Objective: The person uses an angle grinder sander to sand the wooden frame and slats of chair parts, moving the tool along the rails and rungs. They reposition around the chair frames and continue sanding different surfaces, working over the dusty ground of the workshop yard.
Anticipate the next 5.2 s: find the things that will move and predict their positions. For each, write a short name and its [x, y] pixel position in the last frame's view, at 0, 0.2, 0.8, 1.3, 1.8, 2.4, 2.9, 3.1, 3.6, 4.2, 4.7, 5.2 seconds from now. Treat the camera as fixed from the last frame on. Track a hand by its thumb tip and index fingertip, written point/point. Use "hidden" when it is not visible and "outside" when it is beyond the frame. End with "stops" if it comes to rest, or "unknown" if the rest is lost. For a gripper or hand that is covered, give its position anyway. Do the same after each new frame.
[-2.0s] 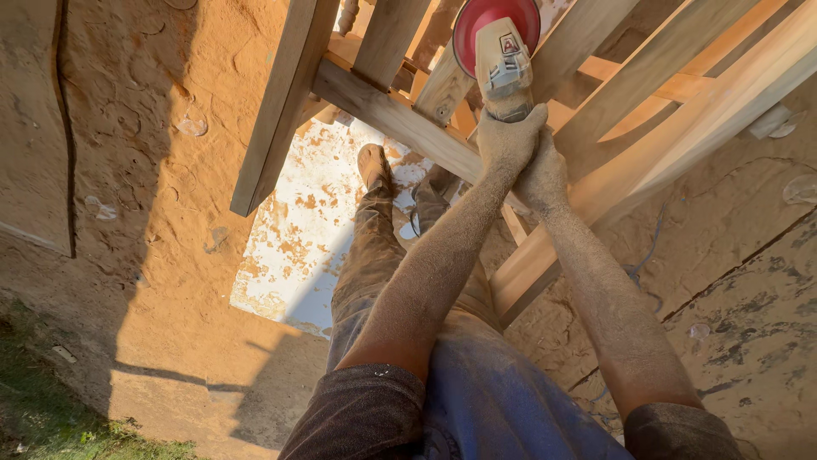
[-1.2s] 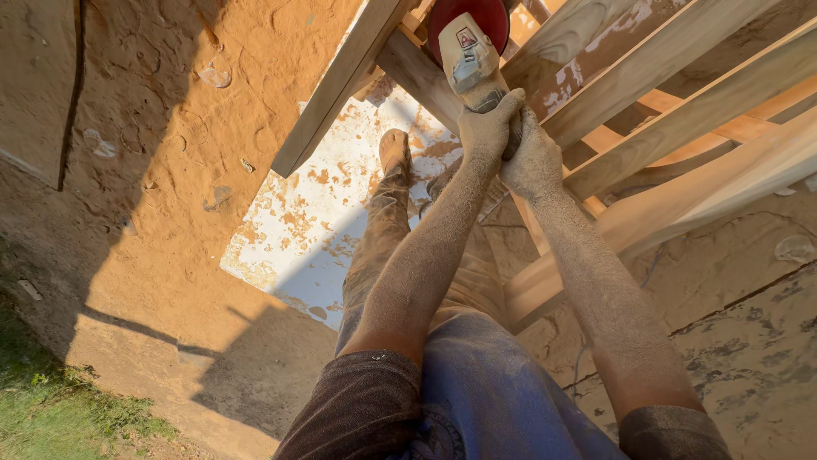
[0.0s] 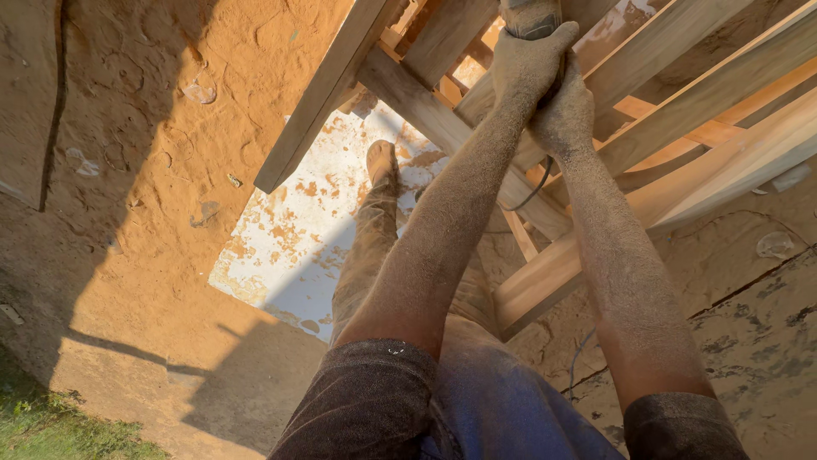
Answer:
angle grinder sander with red disc: [529, 15] [486, 51] [532, 5] [517, 9] outside outside [500, 12] [470, 58] outside [464, 69] [521, 3] [503, 29]
left hand: [573, 29]/[529, 35] [530, 80]/[497, 83] [579, 15]/[530, 14] [558, 54]/[512, 54] outside outside [540, 57]/[507, 52] [515, 91]/[486, 86] outside [512, 98]/[484, 95] [568, 29]/[525, 25] [550, 66]/[514, 61]
right hand: [514, 100]/[563, 41] [493, 144]/[535, 87] [512, 85]/[561, 35] [504, 118]/[548, 71] outside [561, 12]/outside [489, 116]/[532, 71] [474, 146]/[514, 96] [527, 53]/[592, 2] [472, 152]/[504, 108] [499, 97]/[548, 53] [493, 127]/[534, 88]

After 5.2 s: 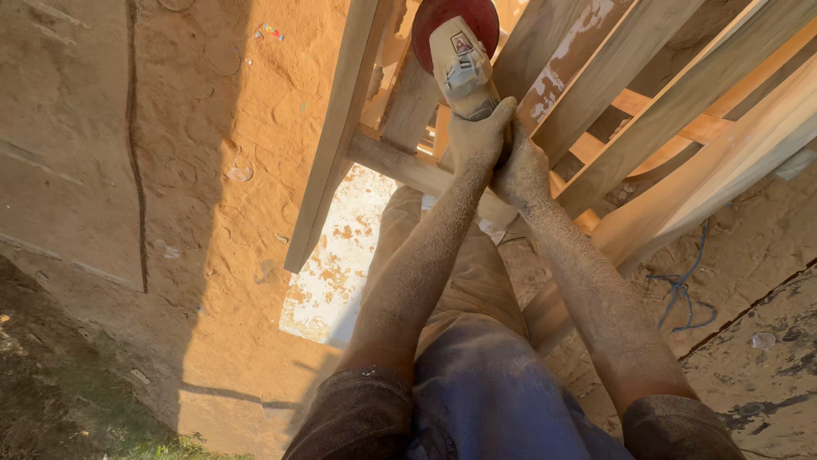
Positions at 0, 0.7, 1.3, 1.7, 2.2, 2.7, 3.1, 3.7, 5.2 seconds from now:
angle grinder sander with red disc: [465, 72] [471, 45] outside outside outside outside outside outside outside
left hand: [513, 98]/[483, 96] [517, 87]/[481, 77] outside [710, 58]/[670, 23] [669, 26]/outside [674, 32]/[641, 2] [780, 31]/outside [706, 72]/[674, 30] outside
right hand: [480, 157]/[511, 112] [473, 142]/[508, 101] [527, 23]/outside [611, 62]/[671, 48] [571, 44]/[638, 25] [589, 53]/[644, 44] [674, 27]/[738, 29] [627, 68]/[686, 62] outside

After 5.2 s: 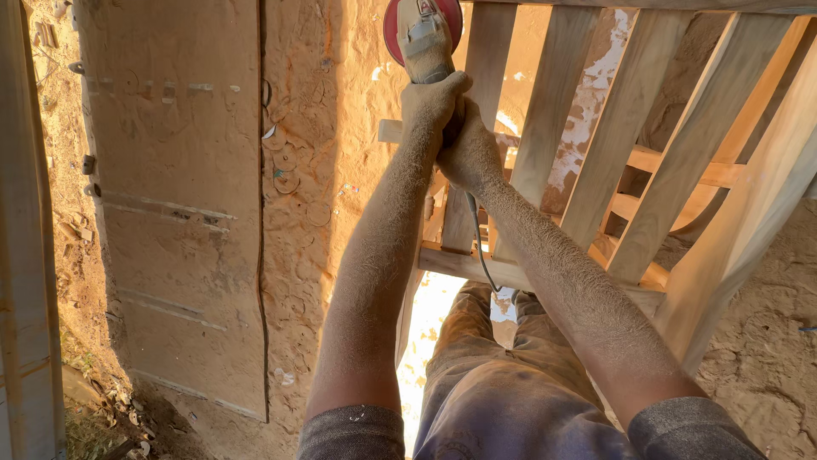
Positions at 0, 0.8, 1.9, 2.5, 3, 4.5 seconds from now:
angle grinder sander with red disc: [425, 43] [303, 342] [181, 422] [226, 296] [271, 253] [352, 318]
left hand: [465, 80]/[450, 88] [348, 373]/[340, 336] [211, 448]/[219, 405] [246, 337]/[257, 300] [259, 290]/[277, 270] [314, 324]/[336, 297]
right hand: [426, 139]/[464, 95] [375, 424]/[382, 342] outside [397, 427]/[398, 421] [301, 373]/[296, 378] [281, 280]/[313, 290]

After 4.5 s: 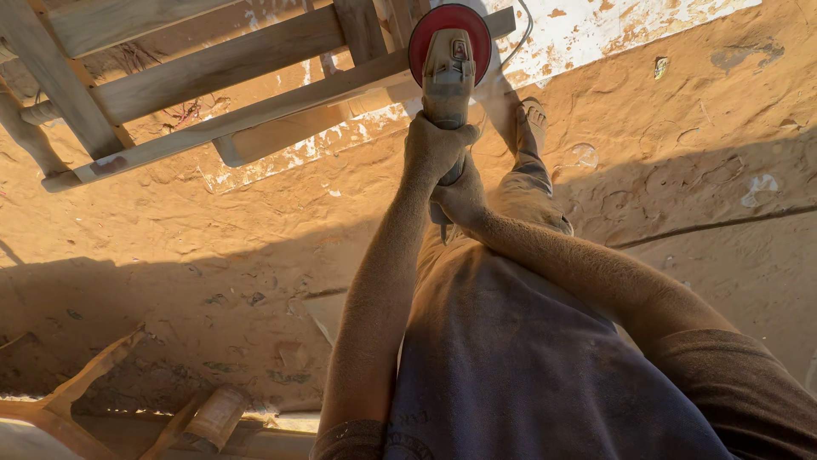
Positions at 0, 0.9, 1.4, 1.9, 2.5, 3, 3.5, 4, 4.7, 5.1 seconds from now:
angle grinder sander with red disc: [448, 84] [329, 133] [359, 105] [286, 133] [220, 153] [155, 168] [169, 176] [141, 173] [144, 168] [173, 161]
left hand: [475, 132]/[444, 122] [373, 155]/[353, 157] [392, 143]/[371, 136] [327, 161]/[307, 163] [260, 174]/[253, 173] [195, 181]/[199, 183] [207, 189]/[214, 188] [183, 184]/[195, 184] [185, 178]/[198, 178] [214, 174]/[223, 174]
right hand: [419, 188]/[436, 151] [351, 224]/[360, 184] [358, 202]/[365, 170] [305, 228]/[312, 193] [254, 239]/[264, 203] [206, 245]/[207, 214] [221, 251]/[225, 216] [201, 245]/[199, 215] [203, 241]/[200, 214] [219, 238]/[218, 213]

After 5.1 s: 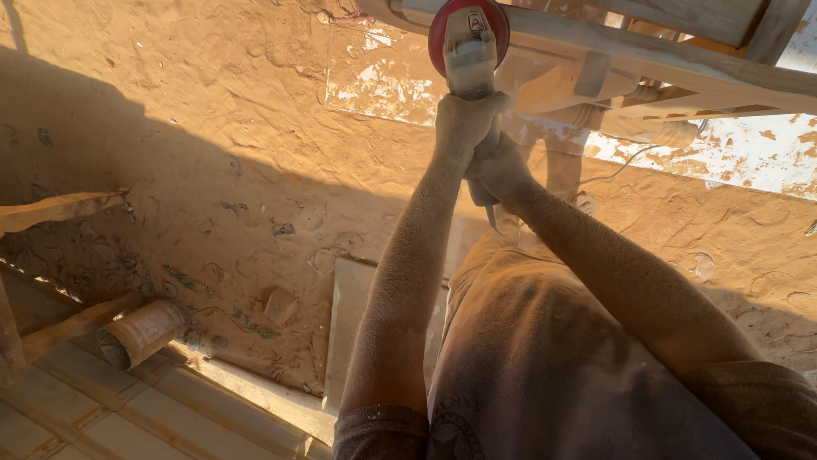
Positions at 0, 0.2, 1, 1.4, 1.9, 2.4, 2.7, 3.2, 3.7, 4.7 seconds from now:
angle grinder sander with red disc: [470, 64] [479, 72] [509, 71] [426, 43] [511, 83] [500, 87] [453, 76] [568, 110] [451, 78] [496, 136]
left hand: [504, 103]/[483, 107] [510, 110]/[492, 111] [536, 117]/[510, 116] [467, 81]/[446, 90] [539, 129]/[511, 126] [525, 131]/[502, 128] [488, 113]/[462, 112] [581, 159]/[552, 148] [482, 116]/[459, 117] [529, 170]/[507, 170]
right hand: [457, 170]/[463, 144] [462, 176]/[472, 147] [481, 174]/[491, 152] [430, 156]/[436, 130] [482, 188]/[494, 161] [469, 189]/[484, 159] [443, 185]/[460, 149] [507, 205]/[526, 177] [439, 189]/[455, 154] [481, 230]/[497, 192]

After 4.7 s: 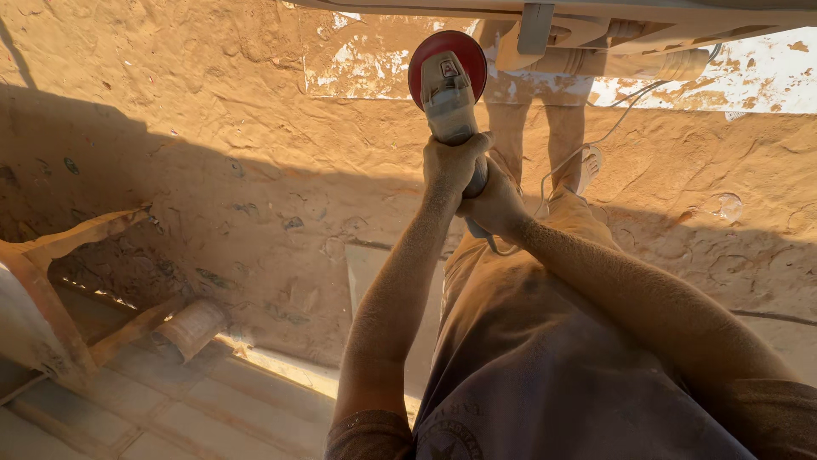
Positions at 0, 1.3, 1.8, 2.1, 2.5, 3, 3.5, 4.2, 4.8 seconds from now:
angle grinder sander with red disc: [451, 105] [481, 80] [417, 70] [381, 70] [337, 81] [304, 42] [282, 67] [310, 103] [472, 174]
left hand: [489, 136]/[471, 138] [503, 117]/[473, 109] [449, 99]/[426, 99] [417, 96]/[407, 102] [378, 102]/[362, 104] [346, 73]/[327, 75] [320, 78]/[321, 83] [355, 119]/[347, 120] [507, 196]/[495, 189]
right hand: [448, 206]/[463, 164] [444, 167]/[463, 136] [406, 162]/[422, 129] [386, 164]/[397, 128] [359, 180]/[368, 134] [313, 154]/[321, 110] [321, 162]/[334, 108] [352, 191]/[366, 141] [488, 251]/[506, 203]

